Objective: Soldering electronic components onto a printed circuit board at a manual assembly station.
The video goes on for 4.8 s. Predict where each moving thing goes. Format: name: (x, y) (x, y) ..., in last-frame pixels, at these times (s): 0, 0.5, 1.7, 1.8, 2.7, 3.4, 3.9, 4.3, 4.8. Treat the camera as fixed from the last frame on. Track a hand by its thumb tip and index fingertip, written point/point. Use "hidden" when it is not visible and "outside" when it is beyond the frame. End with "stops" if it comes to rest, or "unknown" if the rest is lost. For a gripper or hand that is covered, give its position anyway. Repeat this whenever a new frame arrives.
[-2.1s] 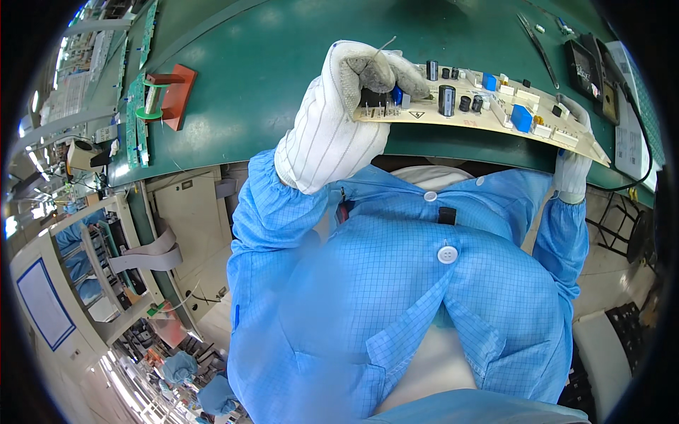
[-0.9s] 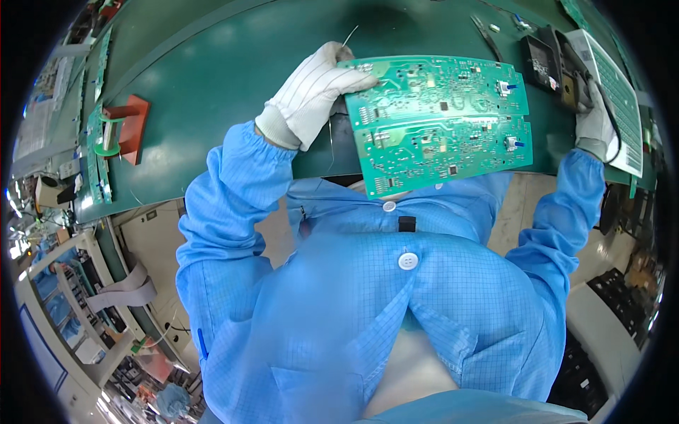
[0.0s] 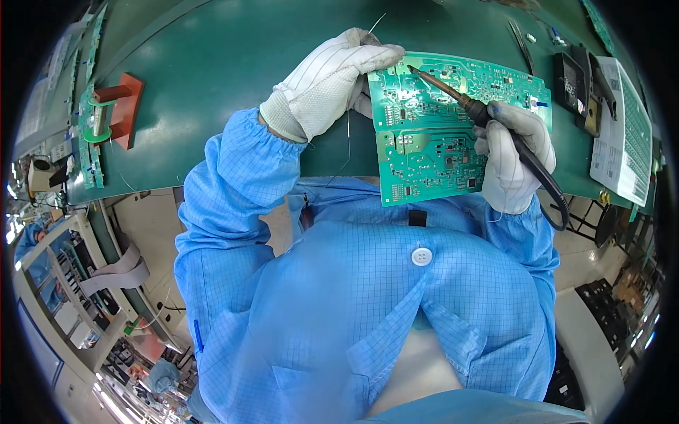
double circuit board panel, green and cream: (456, 127) (457, 126) (456, 129) (456, 129) (464, 149) (477, 162) (481, 158) (485, 170) (513, 249)
black soldering iron: (486, 114) (485, 115) (485, 130) (487, 131) (617, 112) (611, 100) stops
thin solder wire: (376, 24) (377, 24) (377, 29) (378, 29) (365, 207) (341, 196) (355, 42) (345, 42) (386, 23)
left hand: (383, 62)/(404, 55) (380, 86)/(402, 57) (383, 75)/(405, 62) (378, 83)/(401, 60) (359, 185)/(351, 188) (382, 176)/(354, 177) (361, 86)/(351, 67) (375, 84)/(354, 65) (411, 93)/(373, 63)
right hand: (493, 127)/(492, 108) (498, 126)/(493, 110) (500, 146)/(498, 128) (507, 145)/(505, 126) (612, 115)/(606, 107) (536, 154)/(549, 136) (537, 152)/(548, 136) (539, 155)/(550, 136) (554, 151)/(565, 131)

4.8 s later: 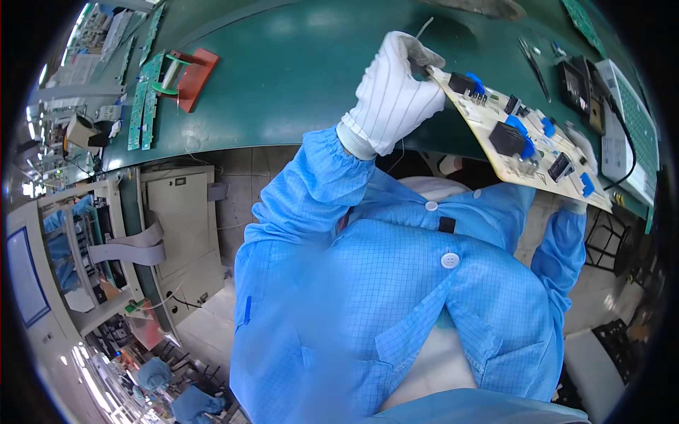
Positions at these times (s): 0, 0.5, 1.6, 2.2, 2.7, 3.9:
double circuit board panel, green and cream: (525, 140) hidden outside outside outside hidden
thin solder wire: (423, 29) hidden hidden (131, 150) hidden (307, 47)
narrow green circuit board: (137, 106) (137, 106) (137, 106) (155, 102) (120, 104) (432, 76)
left hand: (441, 79)/(414, 56) (571, 13)/outside (193, 21)/(206, 18) (141, 140)/(141, 155) (108, 170)/(98, 165) (339, 67)/(323, 69)

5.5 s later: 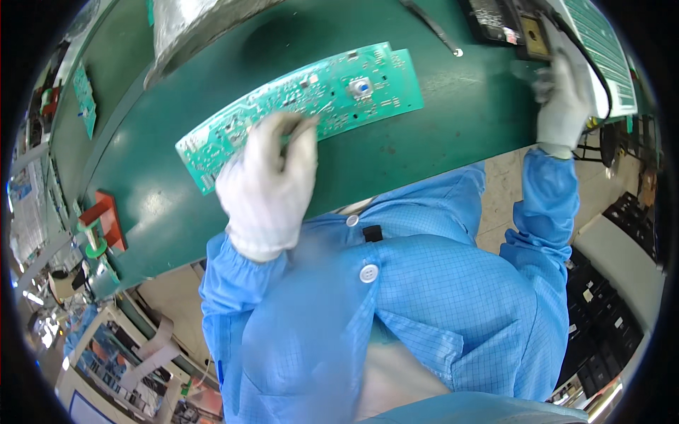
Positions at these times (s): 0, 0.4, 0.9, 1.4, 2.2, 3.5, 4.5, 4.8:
black soldering iron: (560, 23) (581, 37) (448, 103) (445, 100) (450, 103) (463, 103) (597, 62) (561, 24)
thin solder wire: (316, 112) (342, 92) (351, 93) (352, 93) (354, 92) (355, 92) (219, 141) hidden
narrow green circuit board: (302, 106) (302, 106) (302, 106) (302, 106) (302, 106) (302, 106) (313, 103) (319, 106)
left hand: (304, 126)/(294, 123) (327, 95)/(308, 91) (324, 93)/(310, 82) (324, 93)/(312, 80) (328, 94)/(316, 80) (328, 92)/(313, 81) (247, 159)/(204, 160) (263, 175)/(226, 144)
right hand: (556, 58)/(552, 48) (584, 62)/(588, 45) (482, 124)/(472, 104) (478, 126)/(467, 103) (479, 128)/(468, 104) (487, 124)/(476, 100) (612, 76)/(604, 68) (569, 32)/(563, 27)

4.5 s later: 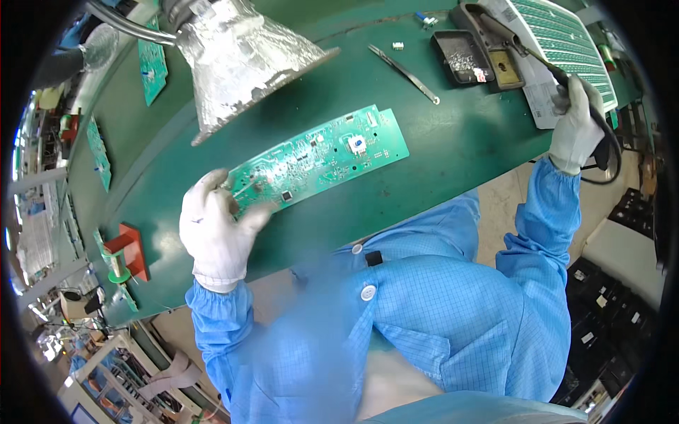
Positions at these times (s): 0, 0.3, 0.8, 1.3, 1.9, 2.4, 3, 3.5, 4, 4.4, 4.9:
black soldering iron: (556, 72) (521, 45) hidden hidden (526, 44) stops
thin solder wire: (242, 189) hidden hidden hidden hidden hidden (282, 198) (336, 121) (339, 114) (365, 115) (359, 111)
narrow green circuit board: (316, 157) (318, 162) (105, 134) (184, 63) stops
double green circuit board panel: hidden outside outside outside (330, 152) (310, 155) (326, 158) stops
rotary encoder with blue shaft: hidden hidden hidden hidden hidden hidden hidden (378, 146) (371, 106) (370, 94) (366, 95)
rotary encoder with blue shaft: hidden hidden hidden hidden hidden hidden hidden (361, 152) (339, 153) (363, 147) (350, 138)
left hand: (265, 204)/(230, 203) (278, 217)/(246, 191) (135, 181)/(119, 196) (145, 54)/(146, 60) (330, 252)/(305, 227) (275, 241)/(263, 229) (290, 221)/(276, 217) (375, 159)/(379, 137) (348, 153)/(323, 138) (365, 148)/(345, 136) (362, 143)/(343, 136)
right hand: (573, 79)/(566, 74) (531, 50)/(527, 46) outside outside (392, 234)/(392, 211) (569, 65)/(573, 69) (590, 65)/(591, 65) (398, 151)/(401, 150) (386, 107)/(373, 91) (382, 94)/(371, 78) (369, 109)/(369, 95)

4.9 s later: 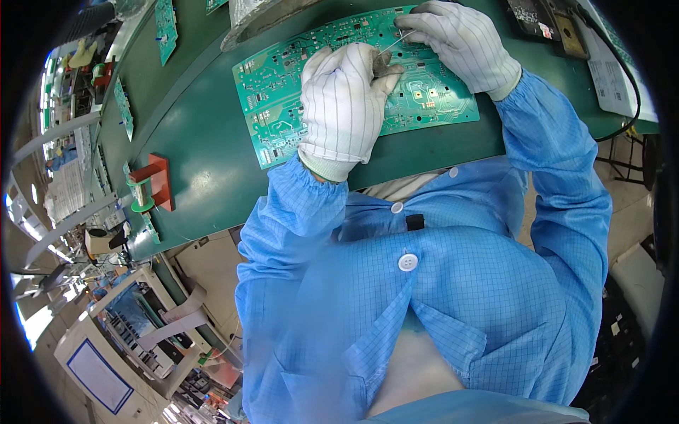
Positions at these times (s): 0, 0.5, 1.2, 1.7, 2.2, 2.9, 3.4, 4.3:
black soldering iron: (581, 15) hidden hidden hidden (617, 76) (477, 93) (475, 88) (478, 87)
thin solder wire: (397, 42) (433, 62) (450, 86) (443, 100) (358, 57) (400, 27) (412, 29) (423, 36)
rotary encoder with blue shaft: (404, 26) (405, 26) (406, 26) (416, 40) stops
rotary encoder with blue shaft: (386, 70) (416, 81) (425, 98) (433, 112) stops
left hand: (399, 77)/(378, 66) (416, 90)/(404, 75) (422, 103)/(425, 90) (424, 123)/(422, 103) (337, 62)/(335, 55) (389, 21)/(366, 18) (396, 14)/(371, 17) (402, 23)/(384, 23)
right hand: (410, 44)/(410, 31) (403, 39)/(407, 23) (404, 36)/(413, 25) (579, 26)/(569, 17) (591, 41)/(594, 28) (473, 101)/(483, 85) (470, 93)/(481, 78) (474, 90)/(483, 73)

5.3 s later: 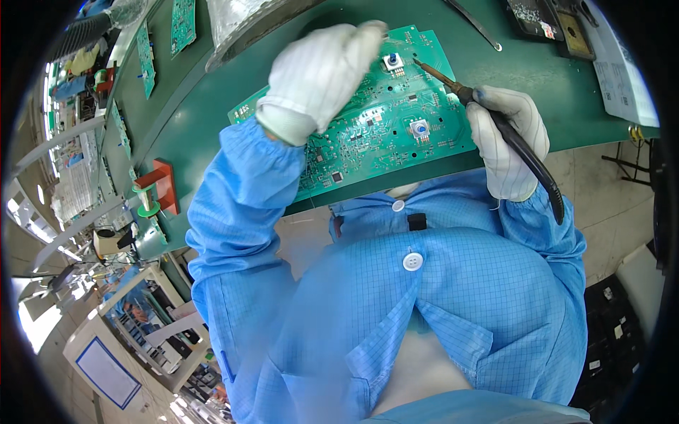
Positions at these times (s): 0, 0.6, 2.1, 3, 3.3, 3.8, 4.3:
black soldering iron: (480, 104) (415, 118) (418, 112) (424, 112) (485, 89) (494, 79) (496, 74)
thin solder wire: (390, 31) (371, 55) (383, 55) (397, 17) (384, 21) (379, 68) (385, 65)
left hand: (366, 55)/(359, 39) (352, 58)/(334, 60) (363, 62)/(351, 55) (405, 39)/(385, 30) (365, 41)/(350, 37) (361, 76)/(345, 76) (363, 70)/(349, 66)
right hand: (469, 110)/(478, 93) (404, 120)/(405, 104) (410, 105)/(408, 94) (418, 111)/(412, 97) (474, 93)/(479, 81) (491, 82)/(492, 68) (501, 88)/(497, 74)

